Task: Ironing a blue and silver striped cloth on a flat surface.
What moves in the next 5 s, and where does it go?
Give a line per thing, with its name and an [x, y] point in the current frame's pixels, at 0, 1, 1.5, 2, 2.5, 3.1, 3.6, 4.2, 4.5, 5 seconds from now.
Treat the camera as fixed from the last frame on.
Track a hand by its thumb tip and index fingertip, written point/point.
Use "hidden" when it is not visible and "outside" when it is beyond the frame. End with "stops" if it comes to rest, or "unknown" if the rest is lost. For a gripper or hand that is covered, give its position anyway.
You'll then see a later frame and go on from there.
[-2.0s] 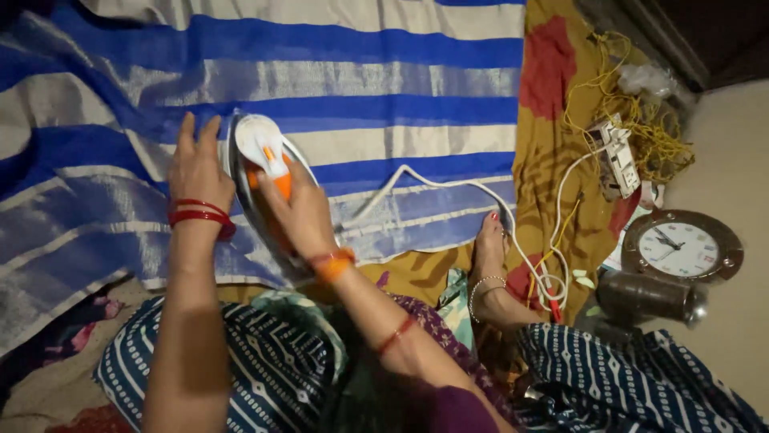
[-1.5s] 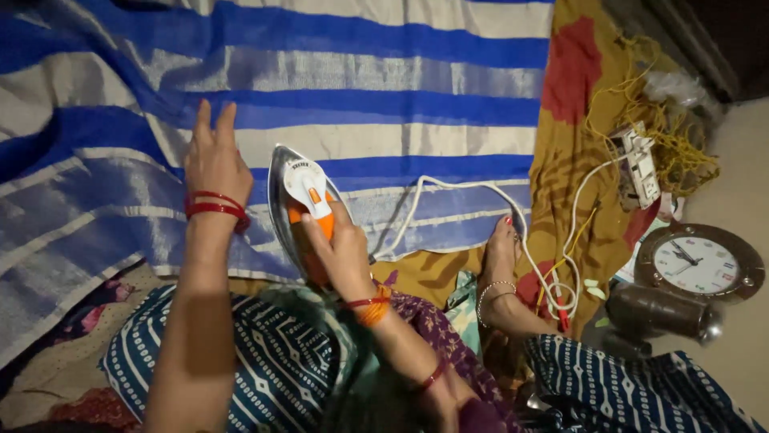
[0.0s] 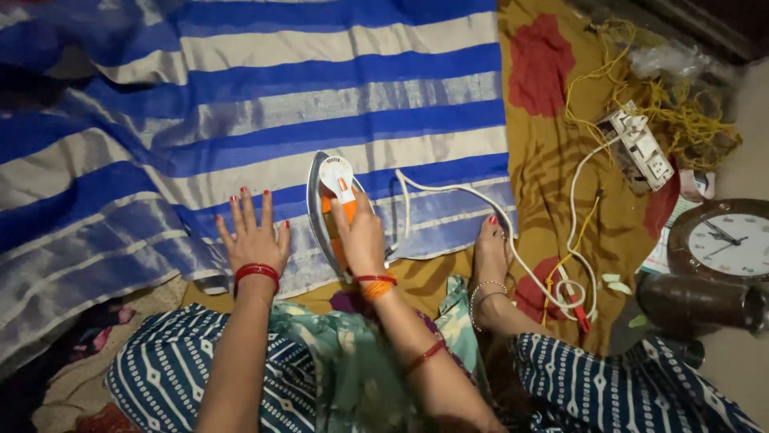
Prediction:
orange and white electric iron: [340, 214] [335, 174] [319, 64] [291, 103] [238, 31] [268, 93] [273, 25] [305, 55] [317, 22] [342, 75]
left hand: [285, 224]/[266, 191] [252, 180]/[230, 143] [266, 184]/[241, 124] [266, 188]/[240, 127] [275, 174]/[245, 122] [264, 170]/[231, 119] [273, 173]/[240, 118] [271, 169]/[238, 120] [273, 175]/[243, 122] [268, 171]/[238, 121]
right hand: [334, 198]/[351, 188] [331, 162]/[348, 151] [314, 32]/[335, 40] [286, 81]/[310, 77] [225, 1]/[256, 5] [257, 67]/[283, 74] outside [299, 23]/[320, 28] outside [343, 39]/[359, 52]

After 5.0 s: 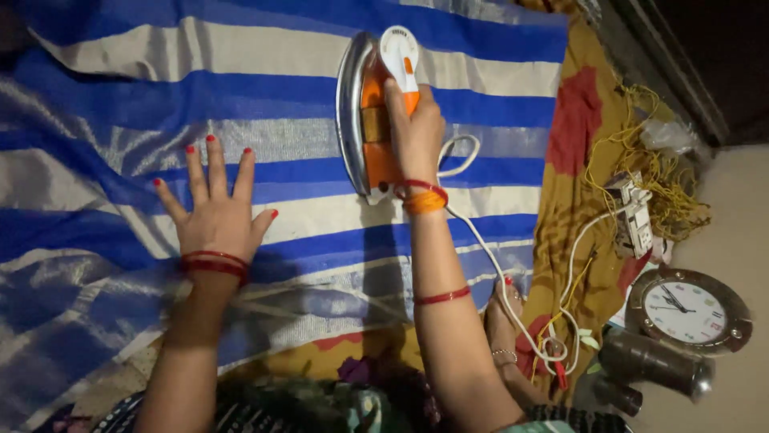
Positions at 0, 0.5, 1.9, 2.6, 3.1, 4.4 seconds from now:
orange and white electric iron: [380, 117] [386, 81] [352, 139] [337, 169] [358, 227] [328, 254]
left hand: [275, 210]/[248, 149] [272, 216]/[248, 151] [278, 213]/[253, 146] [281, 281]/[261, 205] [273, 323]/[246, 244] [274, 301]/[239, 236]
right hand: [393, 80]/[401, 93] [397, 39]/[411, 53] [362, 115]/[376, 122] [339, 144]/[358, 143] [355, 212]/[372, 206] [314, 258]/[326, 228]

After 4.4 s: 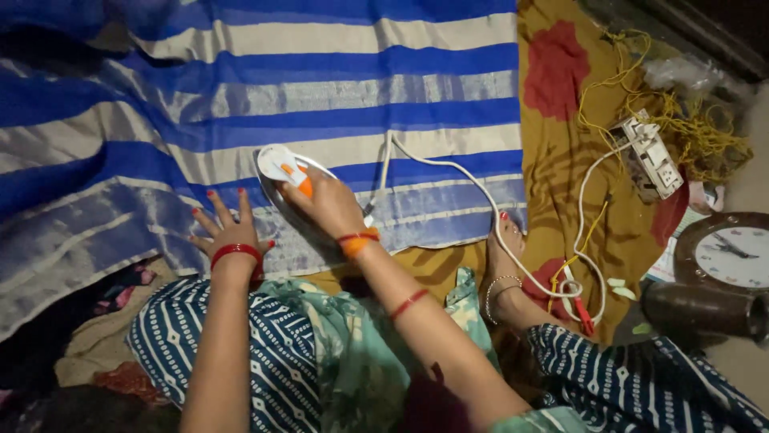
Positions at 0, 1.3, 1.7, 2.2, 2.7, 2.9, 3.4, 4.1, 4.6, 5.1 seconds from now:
orange and white electric iron: [303, 192] [329, 235] [338, 177] [410, 204] [414, 168] [418, 188] [418, 188] [445, 134] [461, 168] [465, 154]
left hand: [275, 244]/[239, 189] [286, 221]/[273, 194] [302, 229]/[276, 199] stops
right hand: [285, 191]/[300, 171] [319, 226]/[334, 212] [335, 167]/[349, 157] [415, 191]/[422, 192] [420, 148]/[427, 151] [445, 168]/[431, 178] [476, 157]/[483, 157] [452, 116]/[467, 121] [472, 152]/[485, 156] [476, 137]/[490, 134]

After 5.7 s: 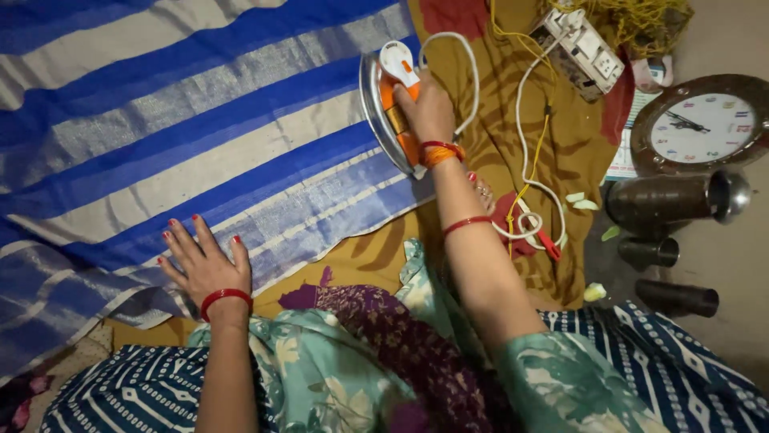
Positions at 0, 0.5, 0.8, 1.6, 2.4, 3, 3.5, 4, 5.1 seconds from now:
orange and white electric iron: [394, 111] [412, 185] [448, 183] [414, 188] [386, 202] [388, 214] [381, 228] [408, 212] [374, 229]
blue and silver striped cloth: [216, 120] [216, 120] [216, 120] [225, 152] [221, 154] [220, 163] [222, 171] [230, 165] [221, 179]
left hand: [234, 242]/[193, 216] [230, 247]/[196, 221] [225, 255]/[188, 231] [342, 266]/[339, 260] [340, 254]/[344, 255] [327, 259]/[333, 262] [326, 261]/[327, 265] [294, 266]/[298, 269] [287, 274]/[291, 277]
right hand: [397, 89]/[414, 78] [417, 195]/[409, 175] [465, 188]/[452, 178] [424, 184]/[418, 172] [381, 230]/[383, 192] [388, 259]/[395, 226] [381, 271]/[383, 233] [406, 255]/[407, 216] [367, 268]/[379, 235]

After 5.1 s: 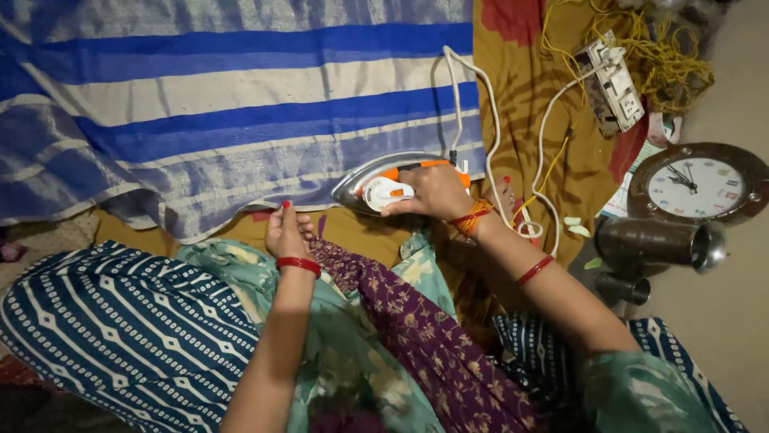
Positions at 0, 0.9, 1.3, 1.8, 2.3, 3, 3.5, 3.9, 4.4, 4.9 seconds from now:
orange and white electric iron: [398, 184] [395, 191] [396, 191] [399, 190] [403, 186] [429, 157] [417, 154] [406, 123] [405, 134] [401, 130]
blue and silver striped cloth: [252, 84] [247, 89] [245, 87] [247, 83] [259, 70] stops
left hand: [288, 205]/[290, 210] [289, 208]/[291, 212] [291, 208]/[293, 211] [291, 206]/[294, 211] [326, 163]/[325, 154] [345, 181]/[334, 136] [343, 188]/[324, 138] [344, 189]/[323, 139] [225, 134]/[187, 95] [231, 136]/[186, 99]
right hand: [386, 217]/[403, 190] [384, 221]/[403, 195] [385, 222]/[404, 194] [388, 222]/[405, 192] [397, 227]/[407, 192] [421, 183]/[439, 153] [404, 166]/[421, 142] [391, 104]/[423, 110] [394, 125]/[417, 118] [389, 121]/[413, 116]

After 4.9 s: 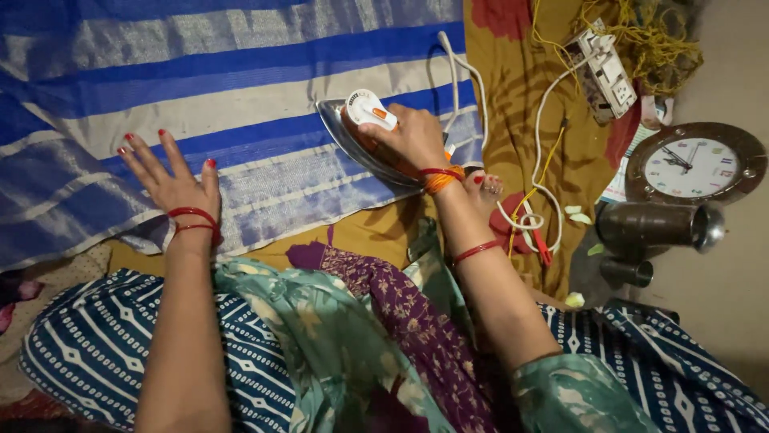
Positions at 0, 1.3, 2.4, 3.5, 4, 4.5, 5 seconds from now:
orange and white electric iron: [376, 138] [358, 153] [252, 122] [197, 86] [233, 116] [174, 21] [233, 98]
left hand: [212, 164]/[164, 134] [237, 176]/[178, 136] [197, 174]/[147, 91] [179, 145]/[137, 86] [170, 122]/[131, 80] [204, 120]/[159, 69] [207, 129]/[162, 73]
right hand: [363, 130]/[387, 123] [343, 148]/[365, 135] [240, 126]/[276, 103] [172, 65]/[215, 71] [227, 95]/[243, 95] outside [223, 71]/[249, 71]

